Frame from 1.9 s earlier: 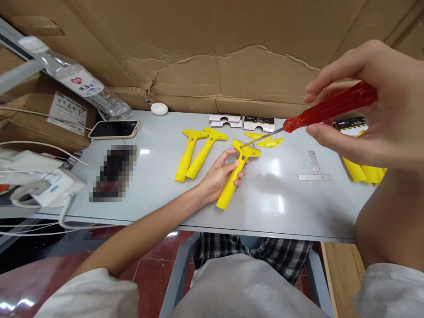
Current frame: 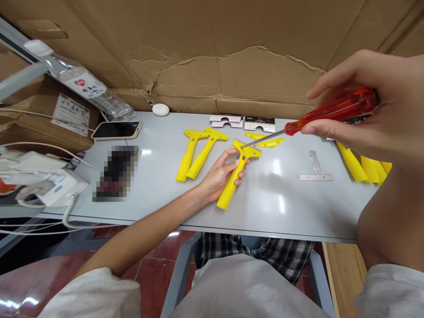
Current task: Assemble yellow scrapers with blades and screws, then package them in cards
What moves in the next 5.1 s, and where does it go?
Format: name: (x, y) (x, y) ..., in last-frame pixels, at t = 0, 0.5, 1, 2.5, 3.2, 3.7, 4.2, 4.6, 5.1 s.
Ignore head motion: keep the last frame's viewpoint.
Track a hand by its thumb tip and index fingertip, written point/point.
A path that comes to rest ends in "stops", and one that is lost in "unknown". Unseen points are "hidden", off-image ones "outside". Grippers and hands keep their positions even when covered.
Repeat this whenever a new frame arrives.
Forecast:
yellow scraper: (236, 173) (236, 173) (236, 173) (233, 168) (235, 187) (253, 188) stops
red-handled screwdriver: hidden hidden (306, 122) (354, 135) (316, 165) (305, 160) (312, 165) (317, 169) (317, 169)
left hand: (245, 161)/(238, 153) (245, 161)/(238, 154) (244, 161)/(238, 154) (240, 157)/(236, 146) (245, 171)/(245, 165) (247, 152)/(246, 153) (233, 138)/(236, 139) (239, 145)/(242, 146) (234, 144)/(240, 138)
right hand: (298, 134)/(309, 99) (309, 132)/(306, 93) (311, 136)/(305, 94) (353, 117)/(362, 113) (317, 167)/(316, 165) (299, 154)/(299, 152) (276, 130)/(278, 124) (271, 130)/(274, 117) (277, 144)/(277, 134)

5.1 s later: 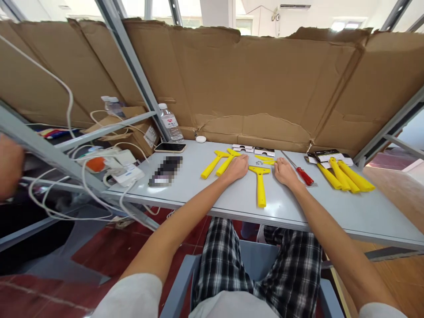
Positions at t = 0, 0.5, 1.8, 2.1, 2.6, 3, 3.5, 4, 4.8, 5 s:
black and white packaging card: (264, 152) (264, 152) (262, 152) (262, 152) (272, 154) (272, 171) (267, 172) (274, 179) (280, 189) (277, 189)
left hand: (246, 163)/(250, 160) (246, 166)/(249, 161) (246, 166)/(248, 166) (246, 166)/(248, 166) (246, 166)/(248, 166) (246, 164)/(250, 165) (254, 171)/(258, 168) (252, 169)/(257, 168) (249, 167)/(253, 165) (249, 166)/(253, 165)
right hand: (275, 164)/(275, 160) (275, 169)/(278, 163) (267, 156)/(268, 148) (268, 156)/(267, 151) (281, 151)/(276, 152) (277, 163)/(275, 166) (274, 171)/(273, 174) (273, 177)/(267, 171) (278, 178)/(281, 177) (282, 182)/(288, 182)

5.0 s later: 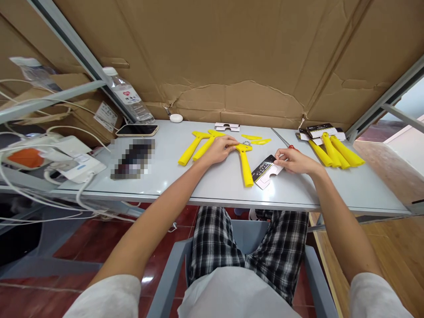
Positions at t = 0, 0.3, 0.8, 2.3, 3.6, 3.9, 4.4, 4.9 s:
yellow scraper: (245, 163) (245, 163) (243, 163) (250, 173) (250, 170) stops
black and white packaging card: (266, 171) (269, 179) (266, 181) (249, 163) (247, 152) (246, 149) stops
left hand: (236, 147)/(241, 145) (235, 145)/(240, 144) (234, 146)/(240, 144) (245, 160)/(250, 153) (240, 157)/(247, 154) (238, 156)/(243, 145) (232, 170)/(229, 157) (231, 171)/(229, 159)
right hand: (272, 163)/(279, 163) (278, 171)/(284, 173) (278, 176)/(286, 176) (261, 164)/(266, 161) (252, 186)/(249, 178) (256, 173)/(257, 164) (258, 169)/(263, 155) (257, 172)/(261, 158)

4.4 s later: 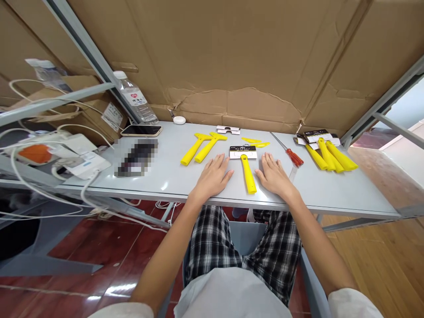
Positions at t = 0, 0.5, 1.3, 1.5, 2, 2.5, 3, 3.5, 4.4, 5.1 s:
yellow scraper: (247, 170) (247, 170) (247, 170) (247, 170) (247, 170) (263, 174) (311, 154) stops
black and white packaging card: (242, 152) (242, 152) (242, 152) (242, 152) (242, 152) (255, 155) (309, 138) (307, 140) stops
yellow scraper: (208, 147) (208, 147) (208, 147) (208, 147) (208, 147) (208, 147) (208, 147) (208, 147) (210, 146) (218, 157)
left hand: (231, 171)/(229, 159) (230, 172)/(229, 161) (231, 172)/(229, 161) (231, 172)/(229, 161) (231, 172)/(229, 161) (229, 172)/(229, 161) (229, 172)/(228, 162) (229, 172)/(229, 162) (221, 158)/(222, 151) (219, 165)/(224, 163)
right hand: (257, 171)/(262, 158) (256, 173)/(260, 161) (254, 174)/(259, 161) (254, 174)/(259, 161) (242, 161)/(248, 159) (260, 166)/(258, 163) (307, 145)/(308, 141) (306, 147)/(310, 144) (286, 143)/(289, 141) (269, 146)/(270, 145)

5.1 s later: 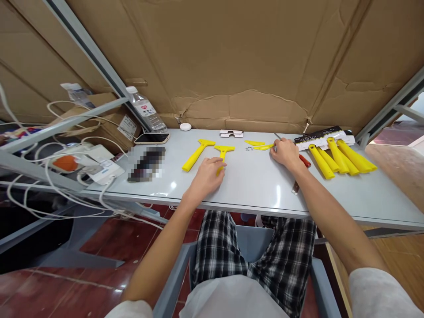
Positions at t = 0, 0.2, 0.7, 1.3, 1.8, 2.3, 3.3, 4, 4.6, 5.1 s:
yellow scraper: (221, 161) (223, 165) (244, 170) stops
thin metal blade: (297, 184) (297, 184) (297, 184) (297, 181) hidden hidden (258, 162) stops
left hand: (221, 169)/(227, 166) (225, 176)/(229, 174) (248, 183)/(252, 180) (231, 151)/(231, 150) (229, 148)/(229, 150) (227, 147)/(228, 150) (231, 148)/(232, 149) (201, 131)/(205, 132) (217, 137)/(220, 138) (225, 146)/(227, 146)
right hand: (273, 148)/(275, 146) (273, 149)/(274, 147) (272, 149)/(274, 148) (294, 171)/(294, 170) (273, 171)/(274, 164) (264, 163)/(263, 161) (270, 149)/(270, 155) (285, 142)/(281, 143) (275, 155)/(272, 150) (277, 162)/(273, 153)

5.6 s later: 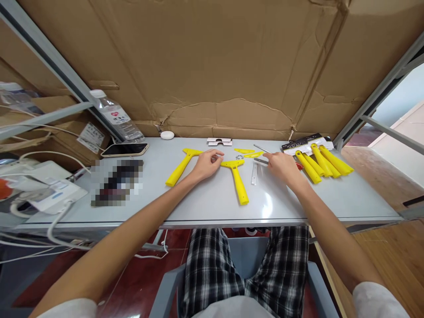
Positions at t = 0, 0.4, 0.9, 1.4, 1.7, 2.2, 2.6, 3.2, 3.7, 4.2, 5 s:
thin metal blade: (261, 162) (241, 155) (232, 154) (232, 157) (231, 161) stops
left hand: (222, 158)/(225, 156) (228, 154)/(231, 150) (227, 157)/(227, 152) (227, 158)/(225, 156) (226, 167)/(226, 161) (227, 163)/(228, 164) stops
right hand: (272, 162)/(265, 157) (248, 154)/(242, 151) (243, 154)/(239, 153) (244, 161)/(240, 155) (242, 163)/(240, 162) (242, 164)/(239, 165) (246, 164)/(237, 164) (245, 165)/(236, 165) (244, 165)/(239, 165) stops

